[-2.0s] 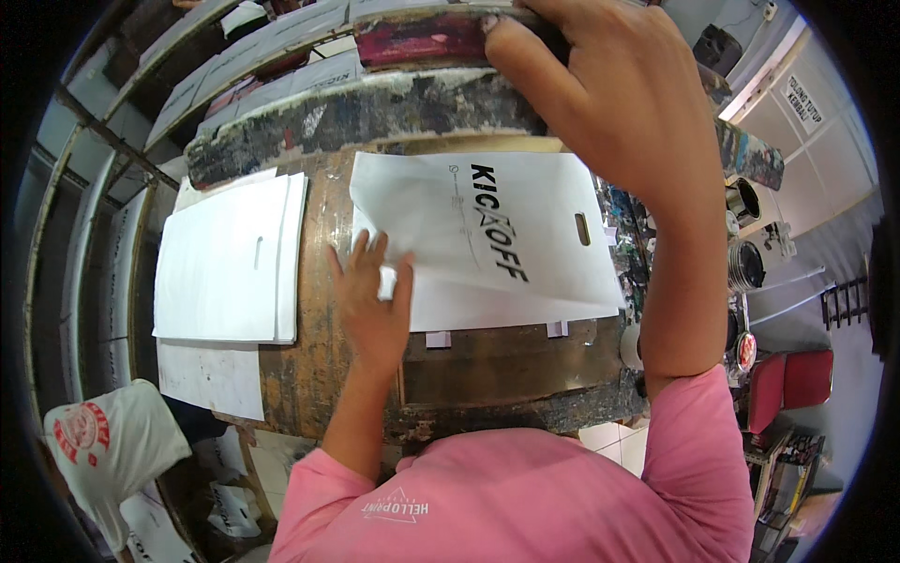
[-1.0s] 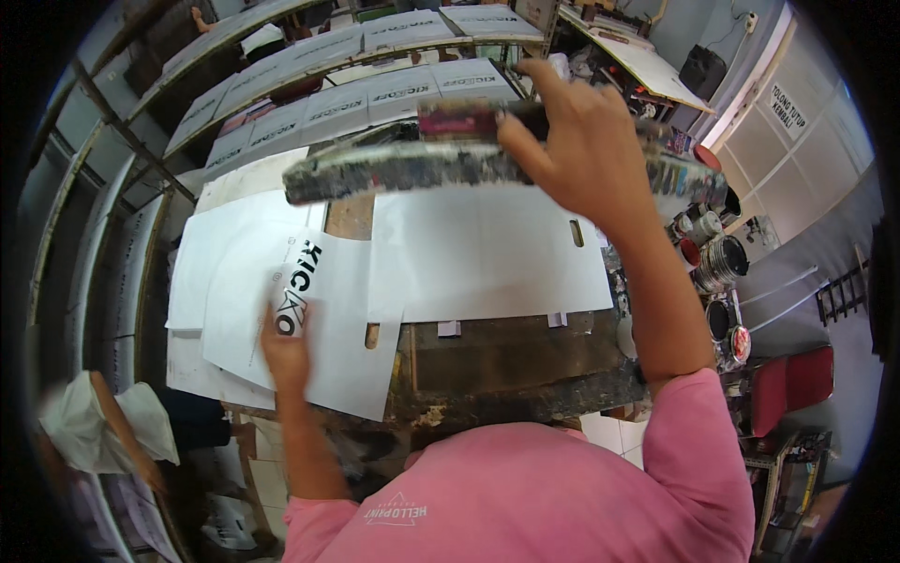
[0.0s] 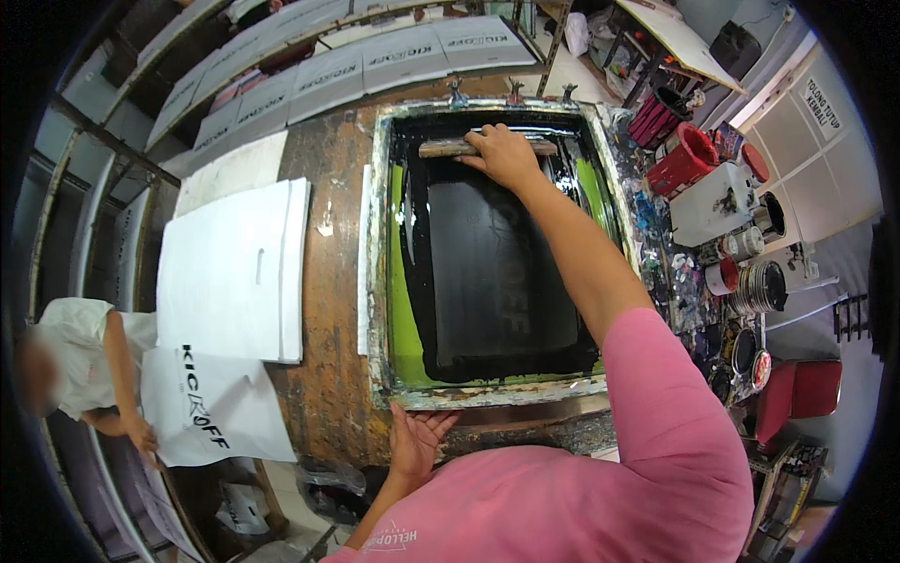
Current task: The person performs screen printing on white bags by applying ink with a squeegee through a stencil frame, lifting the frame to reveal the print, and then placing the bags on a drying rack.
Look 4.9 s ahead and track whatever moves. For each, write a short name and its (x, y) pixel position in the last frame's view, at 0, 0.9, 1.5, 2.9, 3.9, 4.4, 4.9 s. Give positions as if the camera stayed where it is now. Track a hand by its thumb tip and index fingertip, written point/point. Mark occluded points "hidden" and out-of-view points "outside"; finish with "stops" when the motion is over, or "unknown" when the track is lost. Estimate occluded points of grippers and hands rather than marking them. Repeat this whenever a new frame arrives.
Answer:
ink-stained screen printing frame: (492, 253) (509, 260) (526, 262) (527, 195) (500, 254) (499, 251) (517, 266)
wooden squeegee: (487, 148) (526, 350) (582, 238) (590, 135) (513, 292) (497, 169) (549, 372)
white KICKOFF bag: hidden hidden (513, 313) (299, 309) (170, 344) stops
left hand: (386, 400)/(422, 384) (382, 389)/(425, 371) (440, 361)/(390, 313) (209, 361)/(186, 354) (382, 402)/(421, 381) (380, 406)/(416, 377) (347, 423)/(413, 385)
right hand: (463, 160)/(470, 142) (503, 368)/(516, 343) (540, 260)/(584, 215) (563, 151)/(593, 90) (495, 314)/(493, 281) (464, 185)/(481, 172) (517, 383)/(531, 355)

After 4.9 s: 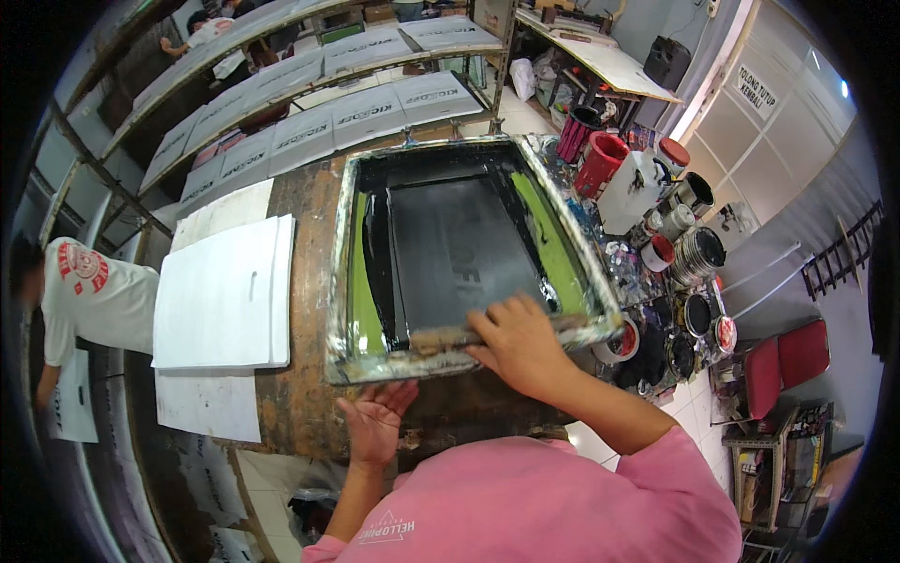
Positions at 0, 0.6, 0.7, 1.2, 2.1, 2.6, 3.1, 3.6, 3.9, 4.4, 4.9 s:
ink-stained screen printing frame: (457, 253) (434, 170) (430, 161) (429, 146) (432, 203) (454, 258) (453, 264) (456, 260) (457, 256) (450, 223) (421, 150)
wooden squeegee: (495, 335) (472, 133) (470, 123) (471, 102) (477, 189) (461, 205) (448, 183) (485, 326) (487, 329) (486, 225) (457, 107)
white KICKOFF bag: hidden (456, 273) (456, 271) (456, 237) (135, 319) (135, 319) (135, 319) (135, 319) hidden hidden hidden
white KICKOFF bag: hidden hidden hidden (451, 304) (451, 304) (451, 304) (451, 304) (451, 304) (451, 304) (451, 304) (451, 261)
left hand: (328, 401)/(385, 370) (430, 358)/(383, 328) (431, 359)/(382, 330) (356, 296)/(343, 278) (318, 364)/(320, 306) (359, 389)/(396, 380) (357, 392)/(398, 387) (356, 386)/(395, 378) (356, 380)/(393, 371) (373, 362)/(364, 308) (419, 332)/(375, 302)
right hand: (469, 348)/(477, 322) (437, 139)/(472, 131) (435, 129)/(473, 124) (439, 97)/(473, 88) (456, 205)/(468, 149) (448, 219)/(441, 199) (426, 194)/(433, 180) (463, 346)/(462, 319) (461, 349)/(474, 329) (449, 243)/(475, 219) (439, 111)/(475, 107)

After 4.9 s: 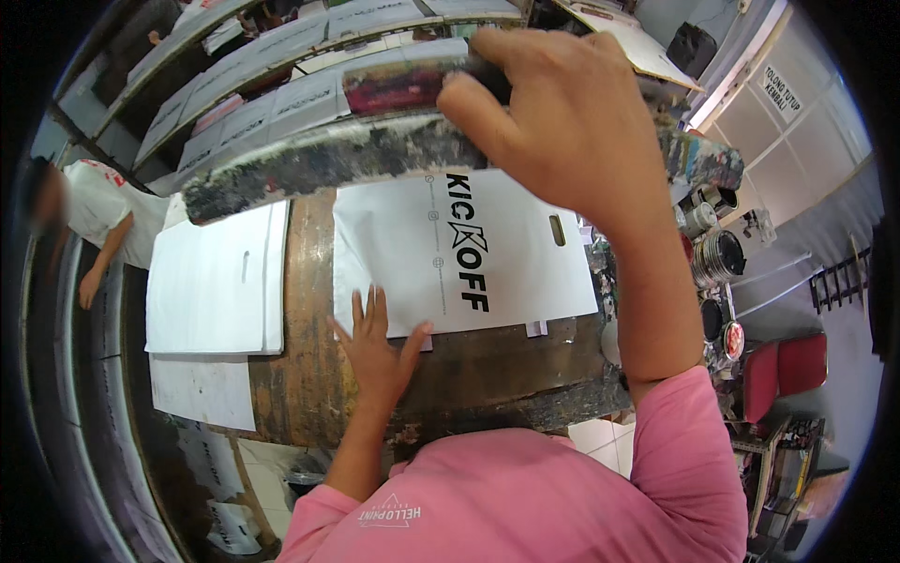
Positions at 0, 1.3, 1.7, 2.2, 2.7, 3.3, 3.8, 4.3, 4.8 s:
ink-stained screen printing frame: (436, 134) (456, 238) (464, 246) (461, 245) (468, 242) (470, 179) (474, 165) stops
wooden squeegee: (485, 82) (507, 311) (486, 338) (456, 169) (503, 338) (512, 154) (514, 121) (523, 126) (516, 120)
white KICKOFF bag: (461, 253) (174, 315) (174, 315) (174, 315) hidden hidden hidden hidden hidden
left hand: (422, 323)/(375, 288) (301, 386)/(372, 335) (348, 386)/(399, 370) (348, 389)/(392, 372) (344, 381)/(392, 361) (433, 343)/(387, 303) (436, 349)/(385, 312) (438, 342)/(386, 305) (354, 287)/(335, 267)
right hand: (462, 86)/(506, 83) (481, 324)/(486, 272) (468, 358)/(463, 323) (429, 185)/(442, 171) (477, 355)/(486, 329) (477, 167)/(511, 141) (471, 125)/(515, 110) (471, 132)/(510, 118) (467, 120)/(513, 112)

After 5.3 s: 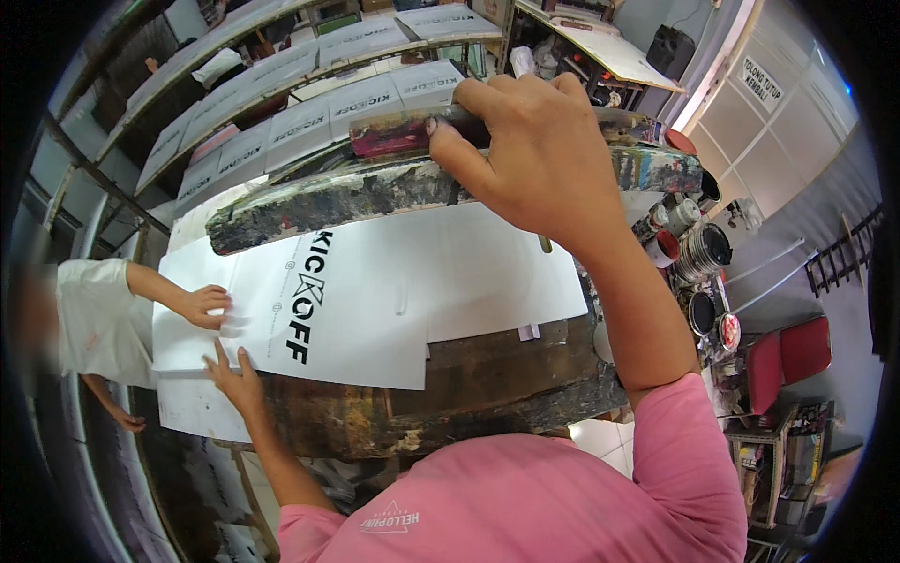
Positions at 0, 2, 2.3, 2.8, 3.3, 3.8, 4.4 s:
ink-stained screen printing frame: (443, 172) (447, 258) (453, 262) (455, 259) (440, 241) (424, 170) (440, 154)
wooden squeegee: (485, 129) (442, 159) (454, 210) (485, 336) (475, 230) (446, 119) (466, 110)
white KICKOFF bag: (312, 307) (192, 515) hidden hidden hidden hidden hidden
white KICKOFF bag: (485, 274) (485, 274) (485, 274) (485, 274) (485, 274) (485, 274) (462, 250)
left hand: (239, 346)/(215, 336) (345, 399)/(399, 386) (343, 396)/(396, 381) (347, 383)/(394, 369) (365, 372)/(365, 312) (431, 357)/(375, 327) (389, 283)/(366, 264)
right hand: (443, 135)/(479, 120) (419, 169)/(424, 156) (429, 224)/(439, 208) (459, 352)/(472, 333) (446, 247)/(469, 220) (414, 122)/(474, 132) (414, 103)/(462, 109)

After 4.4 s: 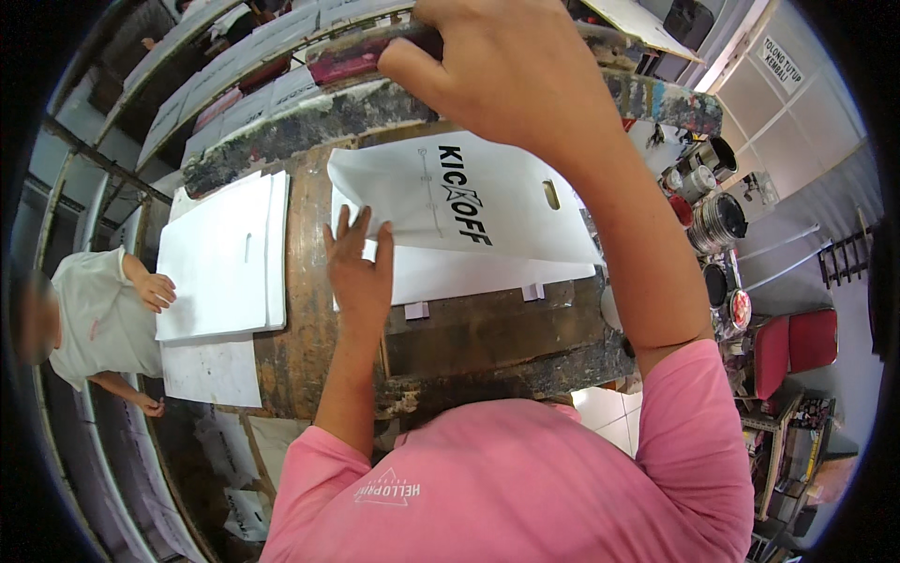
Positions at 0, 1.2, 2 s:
ink-stained screen printing frame: (429, 96) (452, 207) (456, 217)
wooden squeegee: (457, 49) (496, 289) (447, 154)
white KICKOFF bag: (457, 200) (181, 368) (181, 368)
left hand: (387, 238)/(363, 219) (317, 342)/(381, 318) (351, 360)/(394, 350)
right hand: (397, 43)/(454, 50) (469, 311)/(476, 283) (423, 171)/(433, 155)

